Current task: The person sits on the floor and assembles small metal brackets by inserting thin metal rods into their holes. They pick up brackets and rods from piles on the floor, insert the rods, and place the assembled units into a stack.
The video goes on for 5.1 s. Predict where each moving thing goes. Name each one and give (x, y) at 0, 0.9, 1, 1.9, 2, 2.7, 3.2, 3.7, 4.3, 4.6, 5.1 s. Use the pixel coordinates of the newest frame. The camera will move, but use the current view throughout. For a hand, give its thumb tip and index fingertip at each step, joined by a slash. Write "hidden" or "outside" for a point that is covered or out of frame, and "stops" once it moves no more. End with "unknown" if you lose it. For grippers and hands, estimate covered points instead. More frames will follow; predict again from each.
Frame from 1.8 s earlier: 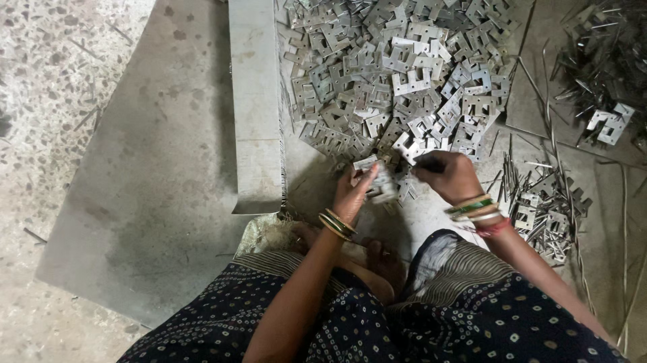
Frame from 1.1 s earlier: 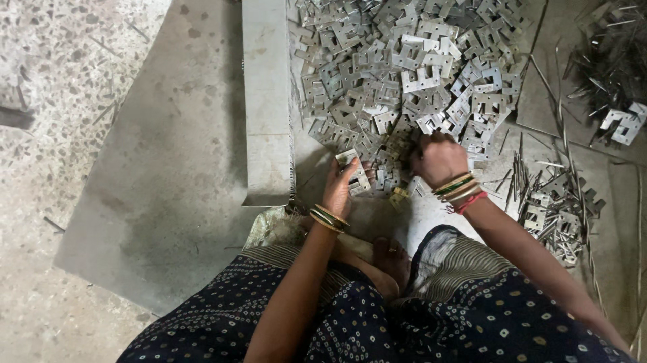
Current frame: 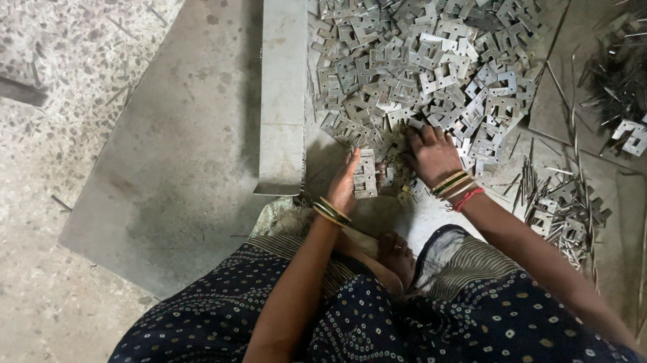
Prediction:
stack of E-shaped metal plates: (364, 173) (366, 173) (367, 172) (363, 170) (365, 172) (376, 172) (379, 171) (375, 179) (370, 173) (377, 177) (379, 178)
E-shaped metal plate: hidden hidden hidden hidden hidden hidden hidden hidden hidden (452, 152) (436, 157)
left hand: (354, 149)/(375, 154) (363, 153)/(372, 152) (365, 153)/(371, 151) (360, 148)/(369, 146) (353, 147)/(369, 148) (374, 167)/(369, 147) (387, 172)/(370, 146) (356, 149)/(375, 151) (342, 148)/(371, 140) (351, 151)/(380, 147) (366, 152)/(381, 154)
right hand: (406, 154)/(412, 130) (426, 153)/(427, 146) (433, 154)/(435, 146) (424, 175)/(423, 168) (418, 177)/(417, 162) (414, 180)/(413, 162) (409, 181)/(407, 170) (410, 184)/(409, 166) (421, 169)/(424, 166) (455, 150)/(453, 137) (449, 167)/(448, 156)

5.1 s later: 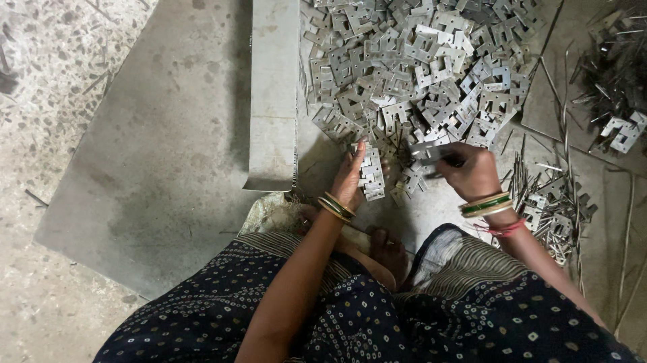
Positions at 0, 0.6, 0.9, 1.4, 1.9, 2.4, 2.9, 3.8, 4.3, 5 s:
E-shaped metal plate: hidden hidden hidden hidden hidden hidden (428, 130) (387, 163) hidden hidden
left hand: (359, 147)/(373, 148) (362, 148)/(379, 158) (360, 147)/(381, 156) (364, 146)/(377, 154) (366, 147)/(368, 145) (343, 143)/(375, 157) (338, 142)/(354, 144) (347, 141)/(357, 139) (337, 132)/(369, 134) (369, 152)/(370, 148)
right hand: (441, 163)/(440, 151) (455, 152)/(438, 136) (451, 155)/(441, 138) (434, 182)/(427, 177) (420, 175)/(416, 174) (426, 159)/(405, 135) (439, 136)/(435, 127) (408, 164)/(405, 151) (432, 170)/(416, 155) (406, 157)/(405, 142)

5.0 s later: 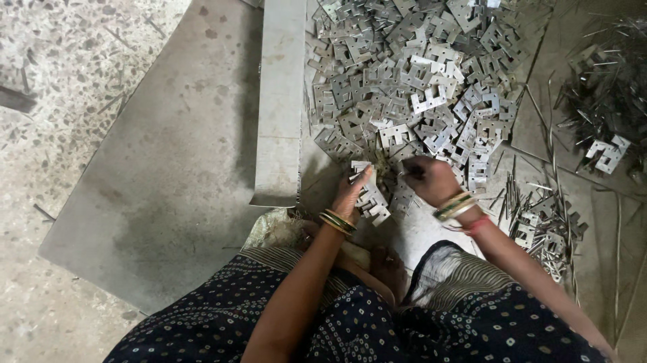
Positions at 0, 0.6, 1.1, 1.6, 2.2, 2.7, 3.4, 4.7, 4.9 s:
E-shaped metal plate: hidden hidden (428, 178) (403, 178) hidden hidden hidden hidden hidden
right hand: (403, 176)/(402, 161) (411, 181)/(430, 177) (424, 178)/(428, 174) (409, 184)/(411, 177) (424, 191)/(394, 175) (431, 198)/(411, 183) (416, 202)/(402, 193) (416, 196)/(409, 185) (430, 219)/(408, 205)

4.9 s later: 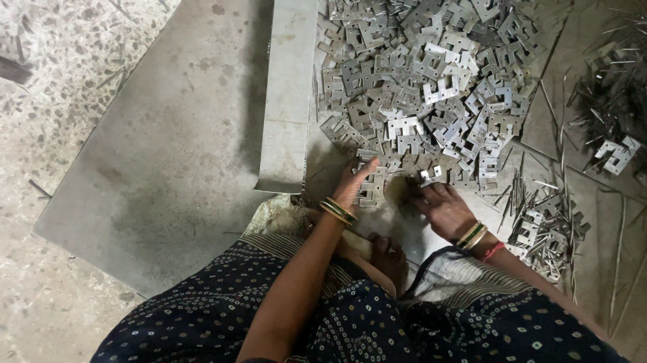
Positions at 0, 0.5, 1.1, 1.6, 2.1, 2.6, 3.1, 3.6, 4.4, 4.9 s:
stack of E-shaped metal plates: (371, 182) (371, 183) (364, 181) (368, 180) (370, 173) (349, 117) (321, 132) (299, 134) stops
left hand: (374, 163)/(376, 157) (369, 161)/(372, 156) (358, 155)/(368, 157) (365, 159)/(372, 159) (369, 160)/(371, 149) (365, 129)/(349, 93) (312, 152)/(311, 122) (306, 129)/(290, 114) (243, 97)/(275, 82) (253, 98)/(279, 85)
right hand: (431, 213)/(410, 198) (426, 183)/(425, 169) (484, 194)/(491, 186) (474, 183)/(482, 181) (392, 187)/(392, 174) (375, 149)/(379, 132) (318, 159)/(325, 106) (309, 152)/(309, 108) (295, 155)/(320, 94) (292, 148)/(313, 97)

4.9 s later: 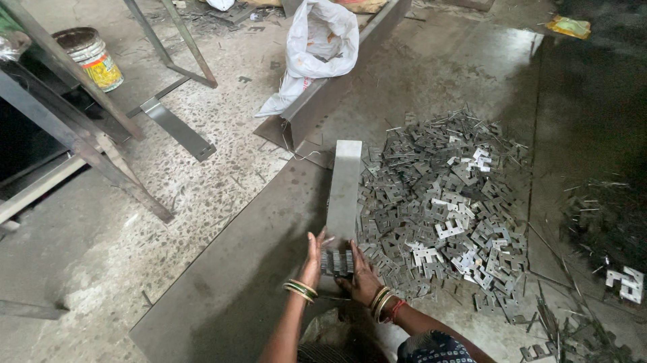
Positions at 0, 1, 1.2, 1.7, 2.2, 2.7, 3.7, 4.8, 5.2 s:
stack of E-shaped metal plates: (338, 262) (340, 260) (343, 261) (344, 263) (346, 199) (346, 161) stops
small stack of E-shaped metal plates: hidden hidden hidden hidden hidden hidden (400, 220) (406, 307) (411, 310)
left hand: (307, 235)/(325, 227) (343, 271)/(340, 248) (340, 274)/(342, 245) (341, 275)/(343, 249) (338, 210)/(344, 191) (334, 174)/(338, 150) (399, 228)/(404, 212) (411, 308)/(405, 301) (416, 310)/(410, 303)
right hand: (334, 277)/(352, 235) (337, 275)/(352, 240) (342, 275)/(354, 239) (352, 326)/(343, 293) (354, 351)/(334, 313) outside/(341, 329) (449, 275)/(455, 276) (518, 289)/(512, 279) (495, 305)/(496, 292)

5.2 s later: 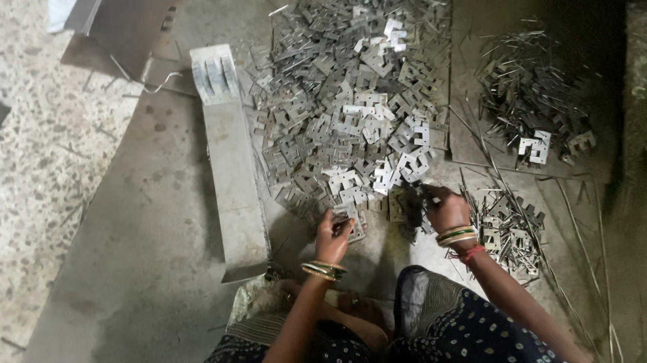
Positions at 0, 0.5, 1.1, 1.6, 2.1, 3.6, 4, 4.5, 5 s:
small stack of E-shaped metal plates: (349, 222) (355, 222) (353, 226) (355, 226) (359, 230) (361, 226) (363, 227) (375, 228) (373, 228)
left hand: (353, 220)/(347, 215) (361, 223)/(357, 206) (361, 219)/(358, 213) (362, 219)/(353, 207) (366, 221)/(351, 208) (365, 216)/(366, 208) (364, 211)/(367, 205) (372, 219)/(361, 209) (361, 208)/(372, 212)
right hand: (423, 196)/(423, 183) (426, 200)/(412, 186) (419, 212)/(430, 200) (417, 218)/(429, 207) (420, 197)/(442, 187) (426, 207)/(434, 191) (423, 207)/(434, 194) (428, 216)/(439, 210) (406, 215)/(417, 212)

